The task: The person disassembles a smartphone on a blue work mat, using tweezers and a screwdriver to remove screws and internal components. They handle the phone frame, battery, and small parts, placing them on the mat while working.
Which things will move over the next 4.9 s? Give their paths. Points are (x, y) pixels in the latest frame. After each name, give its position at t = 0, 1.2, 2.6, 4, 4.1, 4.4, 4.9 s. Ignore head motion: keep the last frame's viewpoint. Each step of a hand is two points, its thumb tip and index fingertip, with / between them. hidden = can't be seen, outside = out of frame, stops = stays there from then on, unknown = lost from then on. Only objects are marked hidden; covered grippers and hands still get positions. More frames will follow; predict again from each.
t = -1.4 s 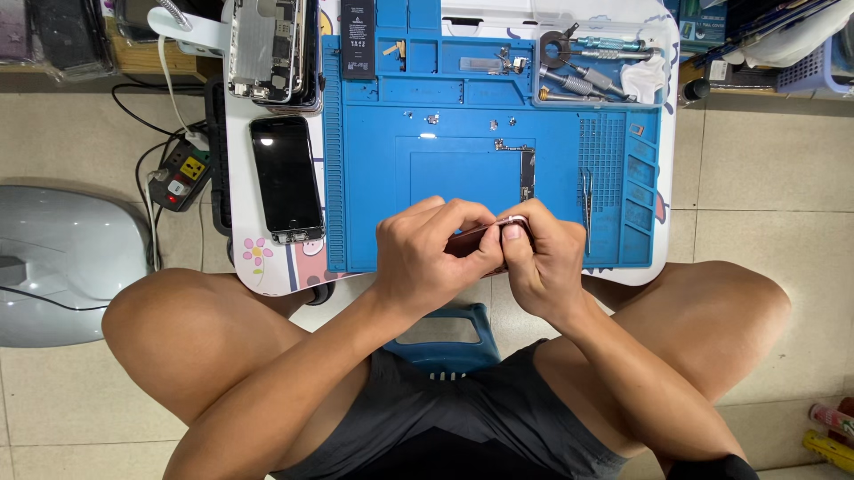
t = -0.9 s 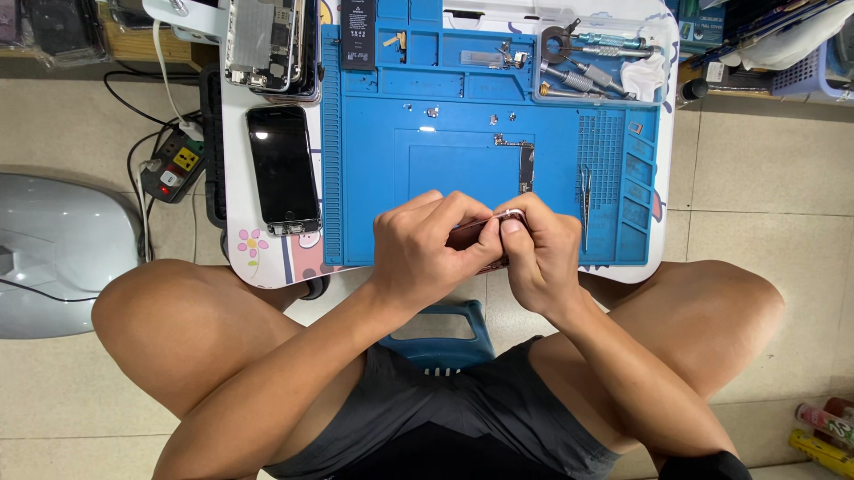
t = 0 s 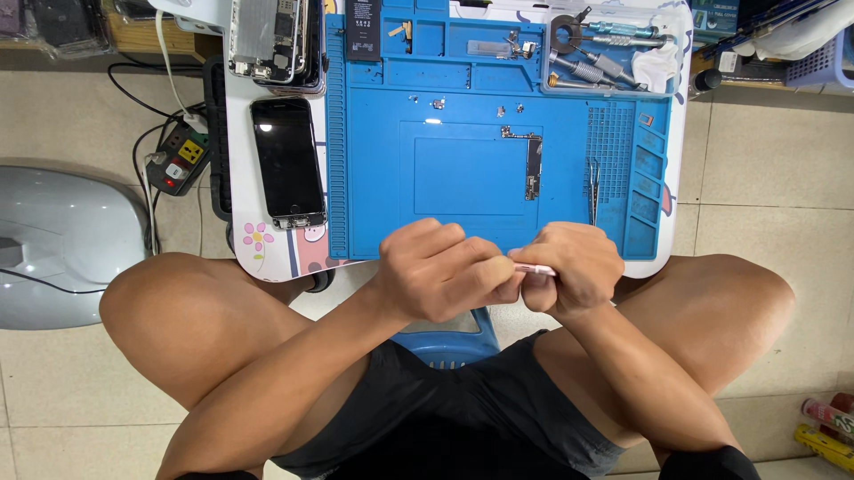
rose gold phone frame: (518, 268) (533, 292) (504, 239) (461, 298) (464, 338) (472, 280) (469, 201)
left hand: (516, 257)/(500, 273) (534, 288)/(528, 279) (492, 225)/(486, 222) (488, 344)/(487, 288) (472, 339)/(463, 300) (490, 296)/(439, 262) (476, 204)/(451, 194)
right hand: (531, 251)/(514, 261) (536, 283)/(518, 267) (522, 247)/(498, 234) (489, 353)/(488, 317) (486, 355)/(482, 324) (530, 301)/(505, 242) (594, 189)/(603, 195)

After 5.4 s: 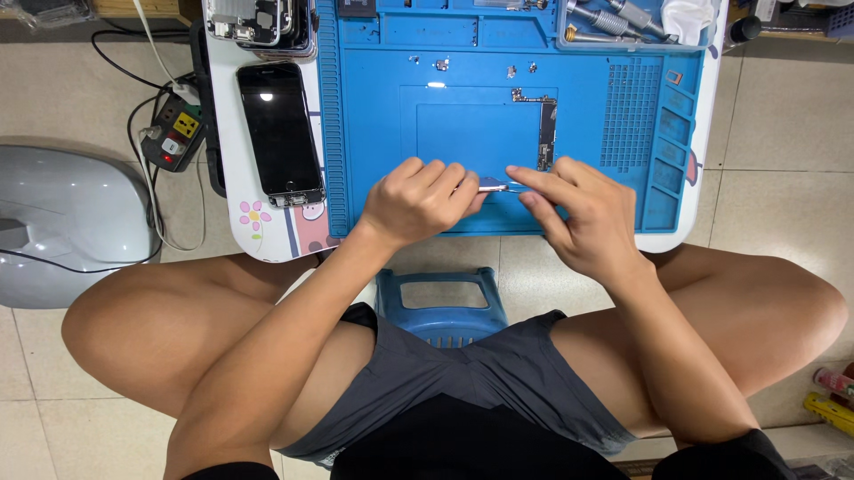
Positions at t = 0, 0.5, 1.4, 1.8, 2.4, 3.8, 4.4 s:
left hand: (483, 183)/(463, 180) (489, 182)/(468, 181) (486, 184)/(456, 199) stops
right hand: (528, 190)/(513, 174) (521, 190)/(505, 185) (514, 191)/(503, 189) (512, 190)/(502, 192) (514, 196)/(503, 184) stops

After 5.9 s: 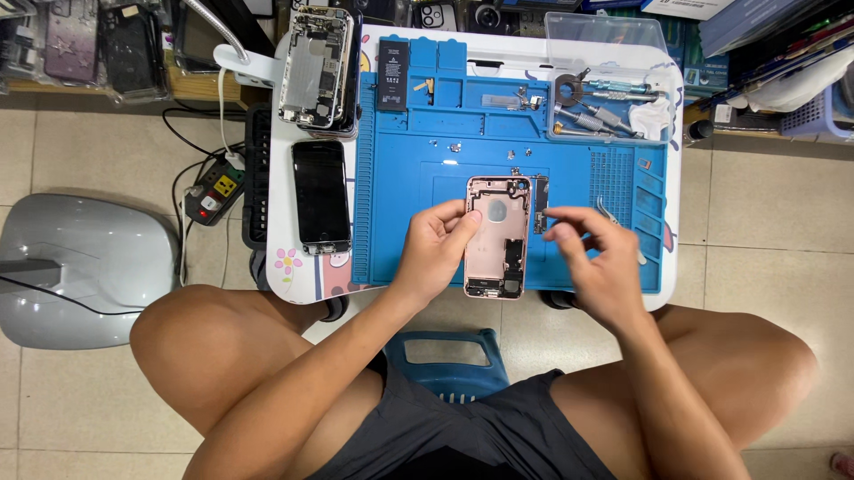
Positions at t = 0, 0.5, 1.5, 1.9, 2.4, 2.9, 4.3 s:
rose gold phone frame: (496, 237) (507, 225) (488, 213) (472, 217) (472, 211) (474, 212) (482, 214)
silver precision screwdriver: (610, 119) (610, 119) (610, 119) (610, 119) (610, 119) (610, 119) (733, 162)
left hand: (477, 218)/(487, 210) (486, 219)/(498, 202) (440, 215)/(442, 166) (450, 225)/(461, 206) (454, 211)/(459, 205) (453, 213)/(455, 208) (458, 216)/(456, 213)
right hand: (555, 223)/(544, 211) (532, 241)/(531, 226) (519, 215)/(510, 215) (502, 215)/(495, 215) (497, 204)/(491, 207) (490, 210)/(485, 203) (760, 162)/(738, 166)

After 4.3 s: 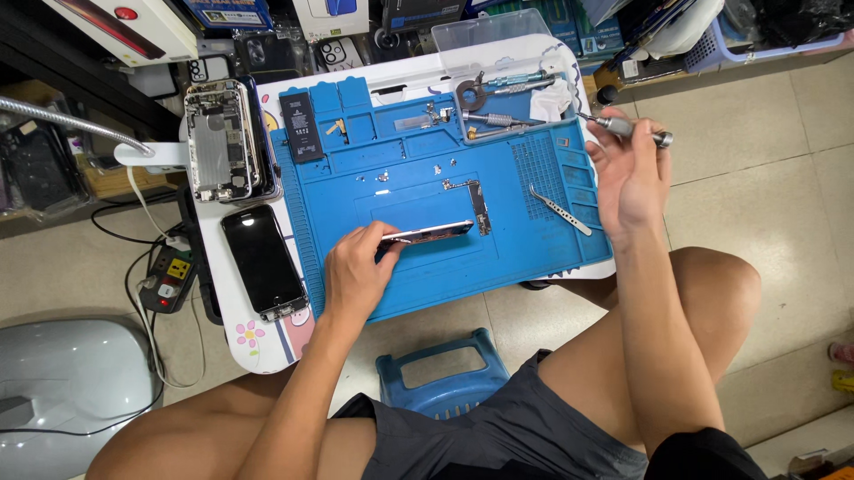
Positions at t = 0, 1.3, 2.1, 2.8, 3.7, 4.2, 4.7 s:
curved metal tweezers: (560, 212) (560, 212) (560, 212) (550, 207) (564, 177) (583, 188) (553, 176)
silver precision screwdriver: (624, 128) (580, 153) (583, 180) (590, 184) stops
right hand: (648, 122)/(631, 129) (573, 152)/(589, 142) (582, 188)/(589, 180) (554, 215)/(555, 209) (537, 175)/(537, 172) (549, 179)/(556, 172) (529, 167)/(532, 163)

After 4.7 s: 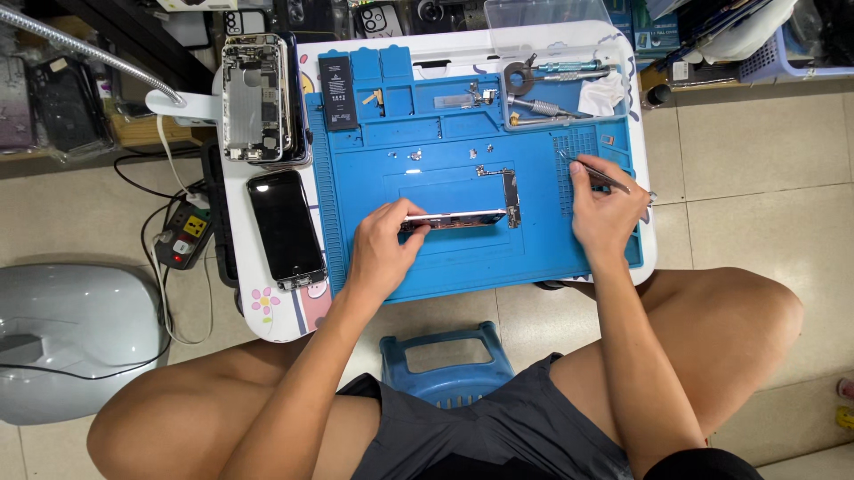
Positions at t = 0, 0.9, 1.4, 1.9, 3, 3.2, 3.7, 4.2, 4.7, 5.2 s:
rose gold phone frame: (452, 220) (452, 221) (450, 221) (433, 208) stops
curved metal tweezers: (596, 175) (599, 173) (598, 177) (483, 266) (457, 252) (457, 252) (455, 253) (454, 254) (458, 253) (578, 217)
left hand: (423, 228)/(423, 222) (425, 227)/(423, 226) (422, 227)/(423, 223) (406, 225)/(406, 203) stops
right hand: (574, 162)/(578, 158) (577, 162)/(576, 156) (577, 165)/(577, 158) (458, 247)/(452, 249) (435, 236)/(427, 239) (435, 236)/(427, 239) (435, 236)/(426, 238) (434, 239)/(424, 238) (434, 235)/(427, 236) (564, 204)/(564, 184)

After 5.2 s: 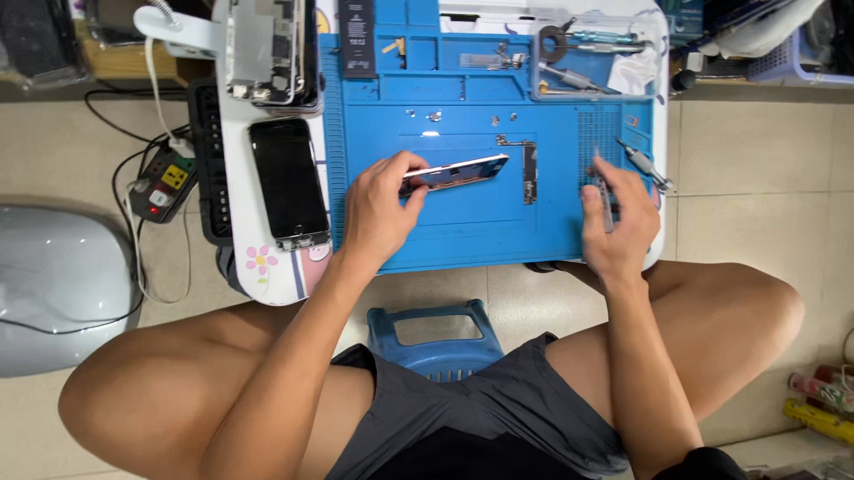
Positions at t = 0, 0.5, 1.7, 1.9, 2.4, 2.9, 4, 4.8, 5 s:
rose gold phone frame: (454, 173) (453, 176) (451, 183) (453, 182) (443, 182) (443, 182) (439, 183) stops
silver precision screwdriver: (645, 164) (645, 164) (477, 185) (488, 180) (469, 172) (469, 173) (449, 172) (450, 169) (444, 167)
right hand: (591, 183)/(592, 161) (590, 202)/(585, 179) (472, 189)/(474, 185) (474, 178)/(477, 180) (458, 169)/(464, 172) (457, 170)/(462, 173) (450, 164)/(447, 166) (439, 165)/(436, 159) (442, 163)/(438, 163)

